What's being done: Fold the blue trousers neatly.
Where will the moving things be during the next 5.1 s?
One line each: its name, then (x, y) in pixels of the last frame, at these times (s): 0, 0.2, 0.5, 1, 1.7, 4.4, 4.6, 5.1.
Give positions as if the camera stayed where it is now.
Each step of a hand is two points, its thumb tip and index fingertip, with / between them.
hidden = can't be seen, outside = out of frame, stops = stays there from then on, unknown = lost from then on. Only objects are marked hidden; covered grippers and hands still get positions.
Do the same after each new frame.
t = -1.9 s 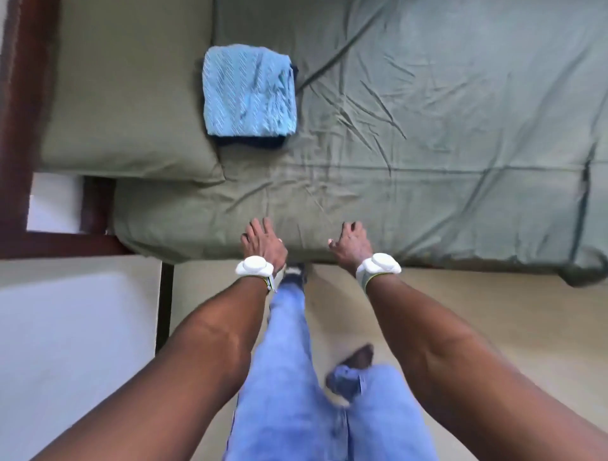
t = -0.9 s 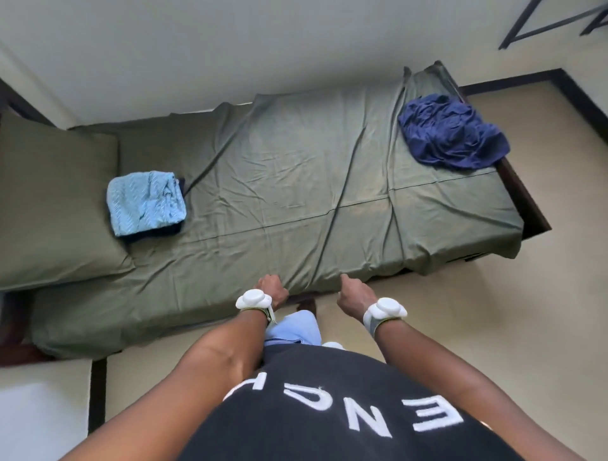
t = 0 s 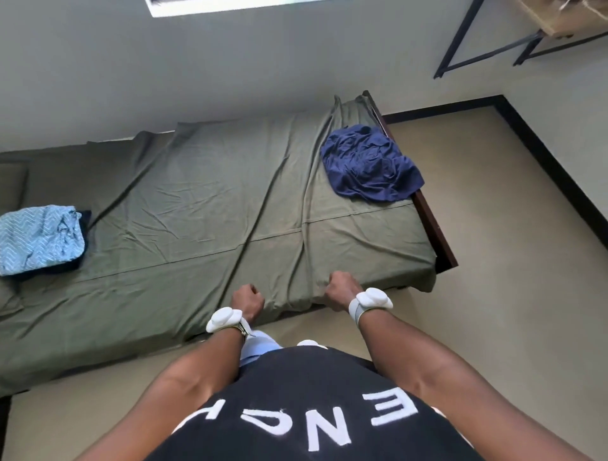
navy blue trousers: (369, 164) (369, 164) (369, 164) (369, 164) (365, 158) (214, 213) (195, 215) (193, 216)
left hand: (257, 297)/(259, 300) (285, 295)/(286, 297) (310, 280)/(306, 284) (364, 210)/(365, 211) (369, 176)/(351, 172) (133, 150)/(128, 149) (70, 163)/(66, 156) (90, 187)/(89, 177)
right hand: (333, 290)/(333, 289) (354, 280)/(353, 280) (380, 251)/(380, 254) (427, 201)/(427, 202) (393, 173)/(392, 159) (145, 179)/(140, 181) (180, 185)/(171, 172) (222, 118)/(223, 125)

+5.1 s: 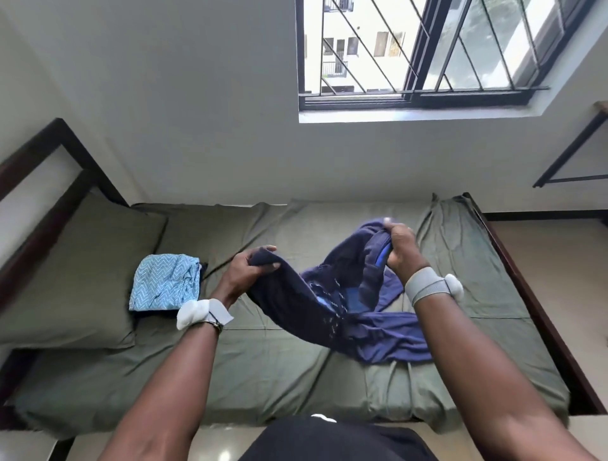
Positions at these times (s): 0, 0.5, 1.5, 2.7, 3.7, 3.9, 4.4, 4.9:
navy blue trousers: (344, 304) (338, 313) (334, 304) (440, 231) (309, 281) (290, 290) (302, 299) (302, 299)
left hand: (277, 266)/(275, 256) (311, 234)/(318, 229) (244, 278)/(229, 279) (400, 125)/(410, 123) (228, 252)/(236, 250) (217, 253)/(225, 251) (244, 320)/(244, 311) (305, 327)/(301, 310)
right hand: (391, 222)/(388, 227) (320, 265)/(318, 252) (399, 241)/(397, 239) outside (229, 319)/(231, 317) (198, 339)/(198, 337) (278, 341)/(282, 335) (380, 329)/(386, 321)

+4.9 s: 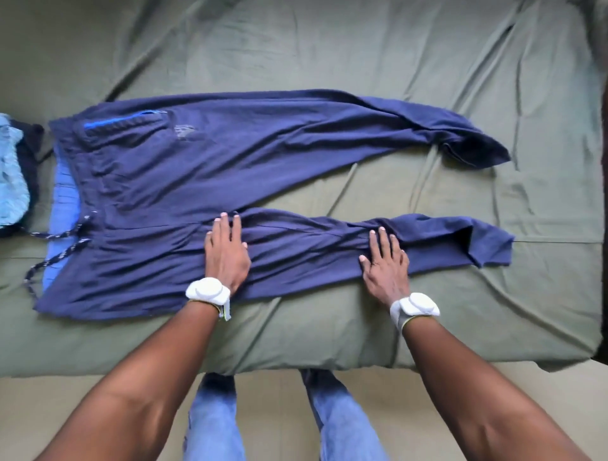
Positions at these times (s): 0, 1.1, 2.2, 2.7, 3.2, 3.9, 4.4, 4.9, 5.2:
navy blue trousers: (237, 195) (263, 202) (282, 203) (289, 198) (283, 185) (277, 180) (267, 183) (269, 183) (276, 196)
left hand: (238, 251)/(232, 222) (319, 241)/(311, 222) (407, 283)/(397, 271) (408, 256)/(405, 255) (384, 181)/(369, 135) (377, 157)/(374, 151) (375, 160)/(375, 159) (376, 179)/(373, 180) (388, 210)/(383, 211)
right hand: (364, 259)/(375, 240) (493, 229)/(529, 211) (483, 239)/(505, 241) (497, 198)/(513, 192) (517, 109)/(516, 102) (490, 125)/(509, 141) (493, 129)/(496, 129) (518, 124)/(515, 123) (531, 176)/(533, 176)

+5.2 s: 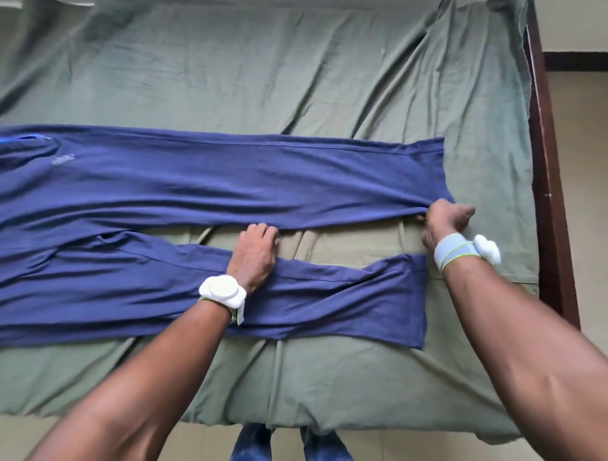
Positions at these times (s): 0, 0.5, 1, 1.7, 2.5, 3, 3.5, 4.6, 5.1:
navy blue trousers: (152, 219) (155, 222) (147, 225) (147, 225) (149, 216) (177, 184) (187, 188) (200, 185) (207, 186)
left hand: (273, 238)/(272, 239) (291, 260)/(289, 266) (226, 311)/(221, 289) outside outside outside outside (241, 209)/(241, 161) (235, 179)/(235, 176)
right hand: (447, 203)/(454, 203) (426, 274)/(431, 280) (353, 318)/(366, 297) (47, 357)/(62, 331) (104, 264)/(95, 259) (128, 129)/(133, 130) (141, 156)/(144, 127) (319, 251)/(317, 236) (388, 238)/(392, 232)

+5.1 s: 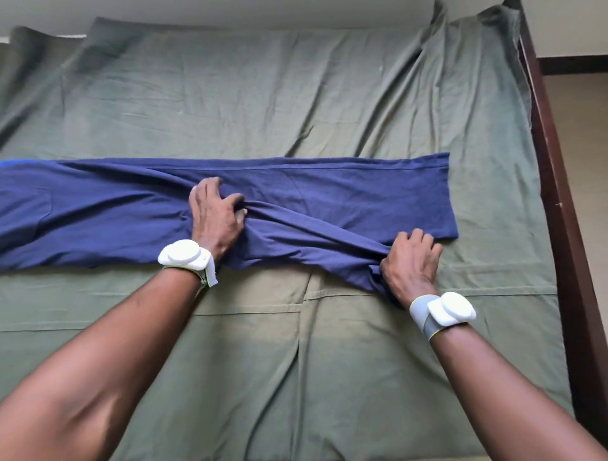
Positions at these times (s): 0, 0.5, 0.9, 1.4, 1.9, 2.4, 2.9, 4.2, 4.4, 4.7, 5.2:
navy blue trousers: (209, 211) (211, 209) (218, 211) (210, 210) (149, 211) (134, 212) (86, 214) (93, 217) (90, 213) (40, 213) (49, 217)
left hand: (241, 206)/(240, 202) (247, 155)/(249, 159) (310, 199)/(292, 172) (338, 200)/(319, 170) (244, 190)/(239, 196) (234, 220)/(233, 200) (192, 168)/(207, 177) (118, 223)/(123, 202) (119, 223)/(124, 202) (83, 214)/(89, 208) outside
right hand: (402, 257)/(405, 250) (438, 157)/(445, 157) (428, 161)/(450, 175) (412, 180)/(427, 179) (301, 192)/(311, 192) (306, 204)/(320, 202) (242, 172)/(243, 180) (172, 200)/(195, 210) (164, 201)/(174, 200) (38, 183)/(43, 184) outside

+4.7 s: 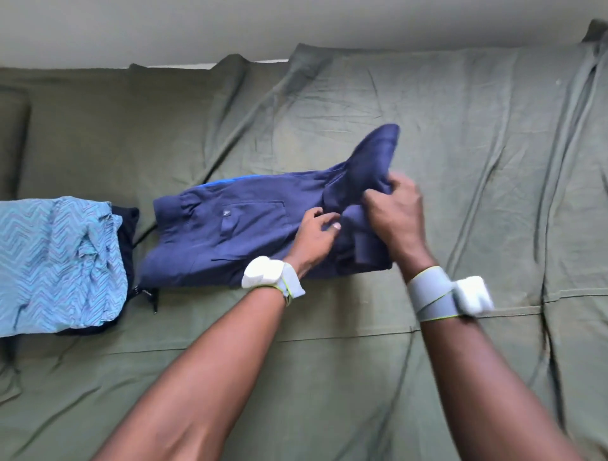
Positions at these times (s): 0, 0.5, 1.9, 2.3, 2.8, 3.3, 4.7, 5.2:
navy blue trousers: (275, 226) (245, 232) (226, 234) (143, 260) (30, 268) (44, 264) outside hidden
left hand: (337, 225)/(345, 219) (229, 233)/(234, 231) (207, 235)/(195, 224) (104, 272)/(117, 255) outside (3, 261)/(25, 273) outside unknown
right hand: (367, 195)/(370, 195) (246, 241)/(246, 234) (213, 243)/(222, 256) (138, 270)/(146, 263) (41, 261)/(86, 248) (42, 272)/(92, 269) outside unknown

